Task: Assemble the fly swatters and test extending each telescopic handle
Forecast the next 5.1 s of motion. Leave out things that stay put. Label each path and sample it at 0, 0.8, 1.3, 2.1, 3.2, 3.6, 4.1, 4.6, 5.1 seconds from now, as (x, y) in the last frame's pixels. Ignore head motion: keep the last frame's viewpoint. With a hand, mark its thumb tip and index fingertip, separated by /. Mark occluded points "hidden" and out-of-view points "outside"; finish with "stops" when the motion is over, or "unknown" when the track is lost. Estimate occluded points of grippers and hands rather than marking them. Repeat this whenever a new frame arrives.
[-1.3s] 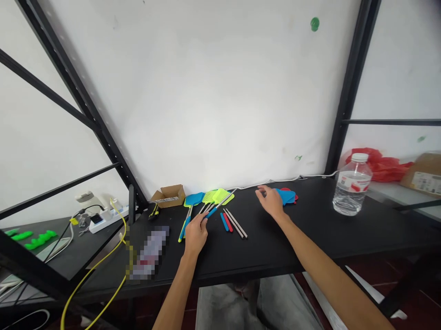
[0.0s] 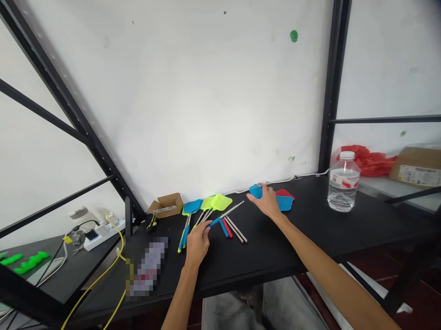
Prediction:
blue handle grip: (215, 222) (214, 222) (215, 222) (216, 224) (195, 243) (195, 243) hidden hidden hidden
telescopic metal rod: (232, 209) (233, 209) (234, 209) (233, 214) (216, 220) (216, 220) (216, 220) hidden hidden
telescopic metal rod: (234, 230) (234, 230) (234, 230) (234, 230) (234, 230) (239, 222) (245, 203) (243, 205) (241, 211)
blue swatter head: (256, 192) (255, 195) (256, 196) (252, 200) (231, 205) stops
left hand: (208, 228)/(212, 222) (206, 227)/(212, 221) (207, 227)/(213, 222) (209, 229)/(215, 224) (224, 234)/(226, 229) (225, 236)/(223, 238) (215, 229)/(219, 221) (215, 230)/(220, 224) (217, 231)/(223, 225)
right hand: (250, 194)/(260, 183) (250, 193)/(259, 185) (251, 193)/(259, 184) (248, 198)/(256, 186) (235, 230)/(240, 230) (236, 224)/(242, 228) (243, 202)/(240, 206) (241, 205)/(237, 209) (234, 217)/(228, 218)

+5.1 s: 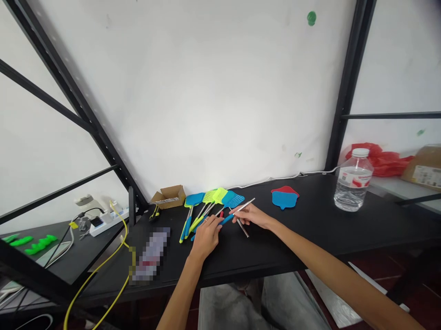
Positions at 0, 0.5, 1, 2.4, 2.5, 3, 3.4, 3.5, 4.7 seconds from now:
blue handle grip: (226, 220) (219, 212) (220, 212) (221, 218) (222, 218) (222, 218) (223, 218) (223, 218) (199, 222)
telescopic metal rod: (244, 205) (232, 196) (235, 198) (238, 208) (239, 208) (239, 209) (239, 209) (238, 209) (210, 207)
telescopic metal rod: (242, 226) (242, 226) (242, 226) (242, 226) (242, 226) (242, 226) (242, 226) (242, 226) (250, 199)
blue swatter head: (284, 199) (279, 195) (266, 198) (260, 195) (260, 195) (260, 196) (257, 197) (257, 197) (224, 193)
left hand: (219, 224)/(225, 218) (212, 220)/(216, 216) (213, 219)/(217, 216) (211, 223)/(219, 219) (211, 223)/(219, 219) (213, 223)/(219, 220) (214, 223)/(219, 220) (214, 223)/(219, 220) (221, 226)/(218, 229)
right hand: (236, 211)/(231, 212) (266, 197)/(275, 187) (264, 188)/(270, 194) (263, 184)/(264, 192) (263, 184)/(265, 193) (261, 186)/(263, 193) (257, 189)/(260, 194) (256, 190)/(260, 194) (246, 200)/(244, 204)

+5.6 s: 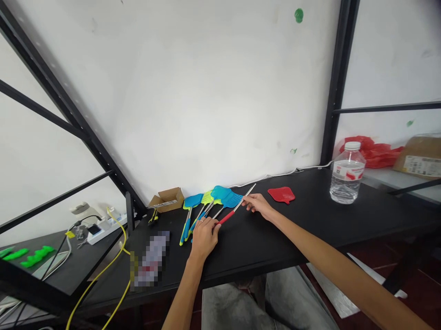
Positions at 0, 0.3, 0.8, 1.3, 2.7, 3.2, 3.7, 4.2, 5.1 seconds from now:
blue handle grip: (194, 226) (194, 226) (194, 226) (194, 226) (194, 226) (194, 226) (194, 226) (200, 226) (208, 225)
red handle grip: (226, 217) (226, 217) (226, 223) (222, 219) (222, 218) (223, 220) (222, 221) (217, 219) (219, 226)
telescopic metal rod: (245, 197) (244, 197) (239, 206) (233, 201) (233, 200) (234, 203) (233, 205) (225, 209) (228, 211)
red swatter head: (281, 194) (281, 194) (281, 194) (272, 195) (250, 184) (251, 182) (249, 184) (240, 198) (240, 197)
left hand: (219, 224)/(220, 225) (219, 224)/(220, 226) (225, 228)/(225, 229) (221, 224)/(222, 226) (221, 224)/(222, 226) (221, 225)/(223, 228) (220, 225)/(221, 228) (214, 222)/(216, 217) (209, 220)/(209, 217)
right hand: (243, 197)/(243, 202) (240, 201)/(238, 205) (236, 217)/(233, 215) (264, 197)/(271, 188) (256, 188)/(255, 187) (257, 186)/(257, 184) (256, 187)/(255, 186) (246, 203)/(245, 207) (245, 204)/(243, 205)

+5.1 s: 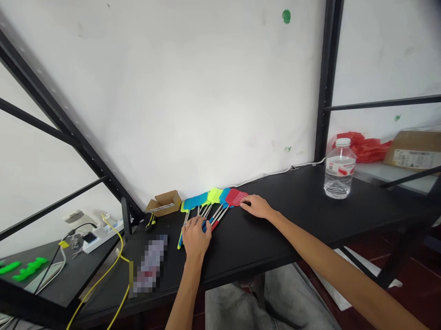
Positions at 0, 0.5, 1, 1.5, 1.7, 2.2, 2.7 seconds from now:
blue handle grip: (205, 227) (213, 228) (231, 238) (242, 230) (243, 231) (241, 233) (246, 234)
red handle grip: (214, 225) (214, 225) (236, 231) (245, 225) (246, 226) (244, 226) (248, 229)
telescopic metal rod: (207, 209) (207, 209) (233, 215) (242, 208) (242, 209) (239, 209) (237, 212)
telescopic metal rod: (223, 213) (223, 213) (237, 212) (247, 200) (249, 201) (245, 203) (241, 204)
blue swatter head: (225, 195) (225, 195) (232, 192) (240, 190) (237, 191) (232, 193) (228, 196)
red swatter head: (236, 197) (237, 195) (241, 193) (251, 187) (251, 188) (246, 189) (237, 192)
blue fly swatter: (189, 212) (200, 212) (213, 213) (200, 216) (199, 218) (195, 219) (195, 220)
neon yellow fly swatter: (184, 225) (196, 215) (210, 217) (197, 219) (197, 221) (193, 222) (192, 223)
neon yellow fly swatter: (199, 210) (207, 209) (217, 209) (210, 213) (210, 213) (205, 215) (204, 216)
green-handled fly swatter: (205, 209) (209, 209) (220, 209) (217, 213) (217, 211) (211, 213) (213, 213)
neon yellow fly swatter: (209, 209) (212, 209) (222, 210) (220, 213) (220, 212) (214, 213) (220, 212)
left hand: (206, 222)/(206, 219) (204, 226)/(204, 219) (222, 231)/(225, 219) (212, 227)/(215, 217) (216, 229)/(220, 217) stops
right hand: (242, 204)/(240, 205) (243, 204)/(241, 204) (233, 221)/(227, 207) (238, 216)/(233, 208) (236, 216)/(233, 204) (236, 213)/(234, 203) (237, 213)/(233, 207)

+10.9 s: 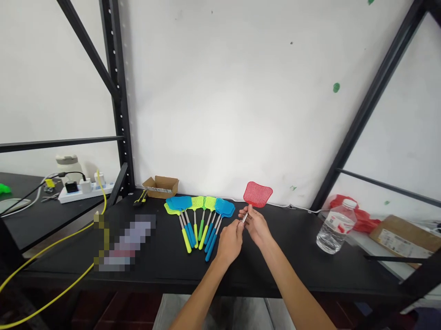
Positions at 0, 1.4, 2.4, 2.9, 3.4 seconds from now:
red handle grip: hidden hidden (214, 302) (219, 299) (214, 320)
telescopic metal rod: (245, 217) (254, 233) (223, 220) (225, 220) (223, 236)
red swatter head: (258, 194) (273, 182) (231, 177) stops
left hand: (242, 223)/(245, 231) (249, 256)/(253, 263) (229, 238)/(229, 240) (230, 239)/(230, 236) (231, 243)/(228, 232)
right hand: (249, 205)/(245, 210) (267, 192)/(266, 195) (279, 286)/(275, 271) unknown

